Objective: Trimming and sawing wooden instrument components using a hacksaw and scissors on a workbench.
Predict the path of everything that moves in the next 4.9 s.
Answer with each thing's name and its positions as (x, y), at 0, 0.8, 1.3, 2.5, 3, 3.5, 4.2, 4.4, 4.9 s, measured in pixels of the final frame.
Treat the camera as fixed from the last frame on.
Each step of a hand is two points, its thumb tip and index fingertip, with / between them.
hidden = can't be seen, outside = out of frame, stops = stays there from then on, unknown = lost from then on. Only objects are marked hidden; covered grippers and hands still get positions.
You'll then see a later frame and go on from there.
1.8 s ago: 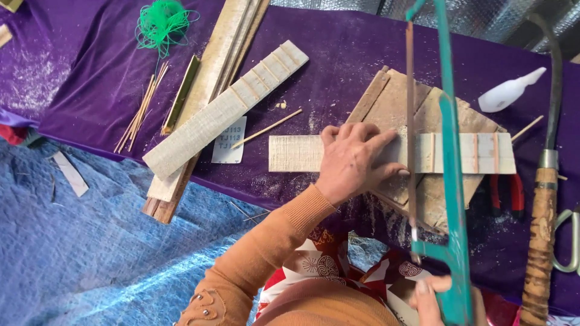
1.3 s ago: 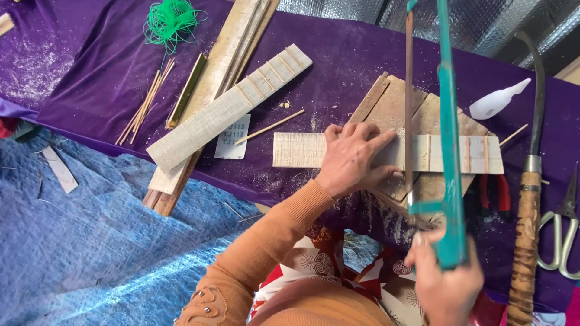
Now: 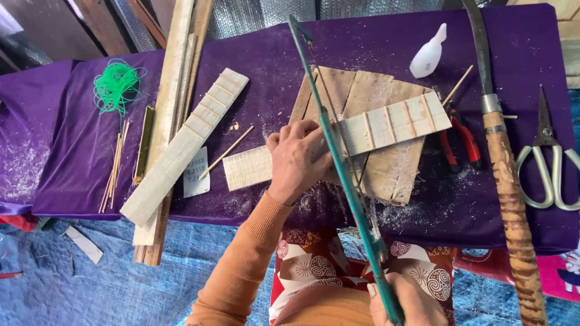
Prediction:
teal hacksaw: (343, 172) (329, 142) (329, 128) (301, 134) (296, 142) (298, 150) (289, 126) (297, 144) (296, 137)
left hand: (333, 152)/(329, 134) (337, 160)/(328, 128) (334, 165)/(327, 121) (331, 166)/(325, 128) stops
right hand: (370, 291)/(372, 286) (351, 240)/(358, 233) (347, 232)/(357, 229) (340, 239)/(338, 223) (352, 248)/(339, 237) (351, 263)/(340, 244) (332, 221)/(332, 227) (351, 255)/(341, 239) (345, 249)/(338, 233)

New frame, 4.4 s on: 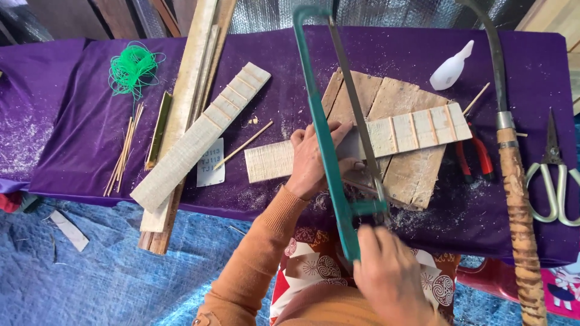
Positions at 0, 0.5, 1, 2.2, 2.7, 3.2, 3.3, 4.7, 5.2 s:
teal hacksaw: (324, 140) (324, 134) (324, 135) (424, 107) (464, 122) (436, 126) (435, 126) (425, 125) (426, 118)
left hand: (358, 162)/(352, 126) (358, 163)/(350, 126) (359, 164)/(350, 126) (360, 169)/(352, 125) (372, 161)/(359, 125) stops
right hand: (371, 253)/(363, 236) (365, 246)/(361, 230) (368, 249)/(364, 233) (423, 211)/(425, 219) (457, 240)/(466, 241) (436, 237)/(442, 238) (437, 239)/(441, 242) (418, 234)/(410, 265) (419, 228)/(421, 233)

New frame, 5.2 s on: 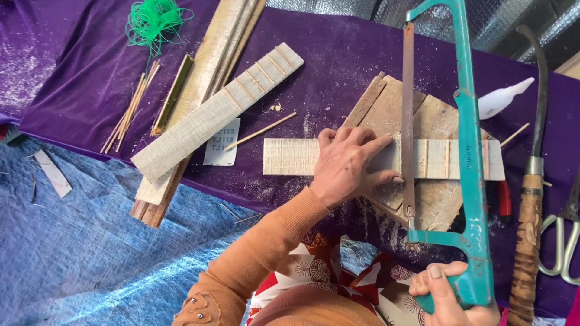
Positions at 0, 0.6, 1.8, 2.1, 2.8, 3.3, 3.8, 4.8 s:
teal hacksaw: (470, 149) (480, 155) (480, 147) (475, 170) outside outside outside outside
left hand: (397, 179)/(390, 139) (399, 183)/(392, 139) (393, 184)/(390, 137) (395, 187)/(389, 138) (410, 191)/(403, 131) (385, 101)/(382, 110) (391, 167)/(387, 134) (381, 184)/(379, 137)
right hand: (435, 261)/(435, 267) (438, 266)/(447, 274) (438, 261)/(443, 264) (481, 314)/(452, 277) (526, 295)/(498, 292) (543, 314)/(522, 321) outside/(573, 315) (506, 265)/(506, 257)

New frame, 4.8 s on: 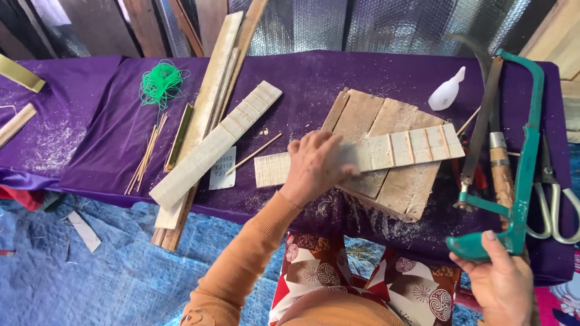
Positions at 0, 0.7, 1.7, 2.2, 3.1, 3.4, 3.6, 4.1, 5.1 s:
teal hacksaw: (527, 158) (525, 163) (507, 157) (502, 152) stops
large metal scissors: (548, 186) (548, 186) (548, 186) (547, 185) (554, 240) (391, 209) (378, 208) (364, 203) (355, 194)
pale wooden fretboard strip: (359, 155) (358, 156) (346, 151) (348, 152) stops
left hand: (354, 175)/(343, 137) (360, 177)/(348, 138) (361, 160)/(347, 134) (347, 152)/(343, 135) (353, 171)/(346, 134) (358, 176)/(349, 133) (359, 172)/(349, 132) stops
right hand: (488, 232)/(489, 225) (496, 248)/(483, 250) (483, 266)/(475, 278) (546, 211)/(565, 205) (543, 246)/(521, 254) (442, 264)/(430, 225) (426, 241)/(403, 228) (405, 231)/(385, 225) (399, 225)/(379, 219)

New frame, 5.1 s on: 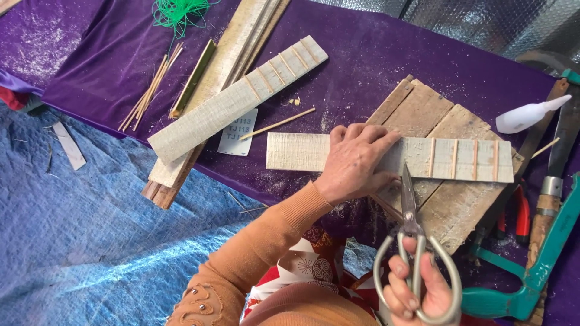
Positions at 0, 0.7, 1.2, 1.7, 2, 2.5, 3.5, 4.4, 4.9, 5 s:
large metal scissors: (412, 231) (412, 229) (454, 242) (423, 222) (402, 207) (397, 193) (391, 201) (397, 201) (404, 205) (404, 191)
right hand: (426, 257)/(405, 242) (426, 251)/(405, 238) (448, 289)/(433, 274) (427, 258)/(435, 224) (414, 250)/(425, 218) (420, 245)/(429, 213) (413, 253)/(423, 225) (415, 244)/(422, 215) (416, 252)/(425, 221) (415, 239)/(422, 211)

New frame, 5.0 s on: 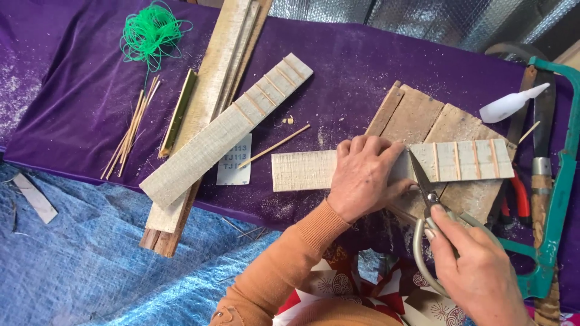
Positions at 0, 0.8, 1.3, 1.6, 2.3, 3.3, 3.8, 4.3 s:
large metal scissors: (434, 204) (436, 211) (436, 215) (431, 209) (448, 245) (425, 236) (424, 232) (423, 224)
pale wooden fretboard strip: (392, 165) (394, 166) (395, 165) (395, 166) (399, 173) (411, 167) (410, 167) (407, 161)
right hand: (436, 241)/(437, 212) (436, 244)/(436, 214) (435, 249)/(437, 218) (429, 244)/(432, 215) (461, 273)/(451, 233) (442, 254)/(424, 264) (441, 253)/(427, 268) (442, 247)/(429, 253)

